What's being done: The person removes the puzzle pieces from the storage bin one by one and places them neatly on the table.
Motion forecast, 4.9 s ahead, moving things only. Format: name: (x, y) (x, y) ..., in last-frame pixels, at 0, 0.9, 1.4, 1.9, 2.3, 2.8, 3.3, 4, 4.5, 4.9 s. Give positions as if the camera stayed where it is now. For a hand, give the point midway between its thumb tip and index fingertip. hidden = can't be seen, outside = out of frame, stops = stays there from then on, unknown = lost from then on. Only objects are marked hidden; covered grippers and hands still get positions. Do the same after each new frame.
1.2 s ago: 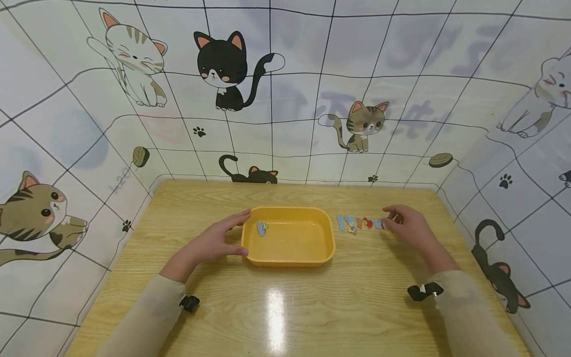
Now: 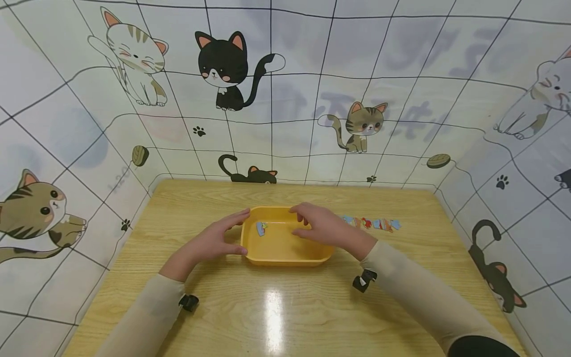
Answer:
light blue puzzle piece: (261, 229) (261, 229) (261, 229) (262, 231) (263, 232) (268, 237) (277, 234) (312, 222) (337, 218) (355, 216)
right hand: (295, 222) (265, 231) (264, 230) (264, 232) (264, 233) (269, 239) (279, 237) (312, 225) (338, 220) (357, 218)

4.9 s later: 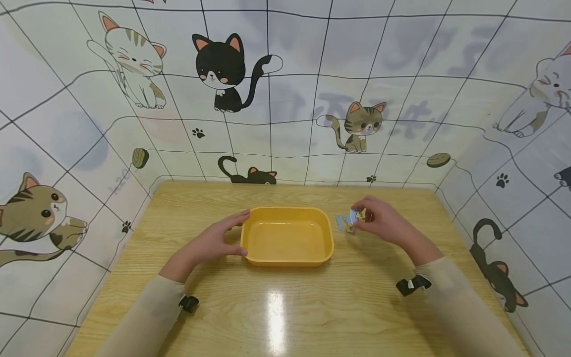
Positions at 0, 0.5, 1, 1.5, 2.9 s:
light blue puzzle piece: (354, 216) (377, 217) (394, 220) (406, 223) (409, 225)
right hand: (357, 218) (379, 218) (396, 221) (407, 224) (408, 226)

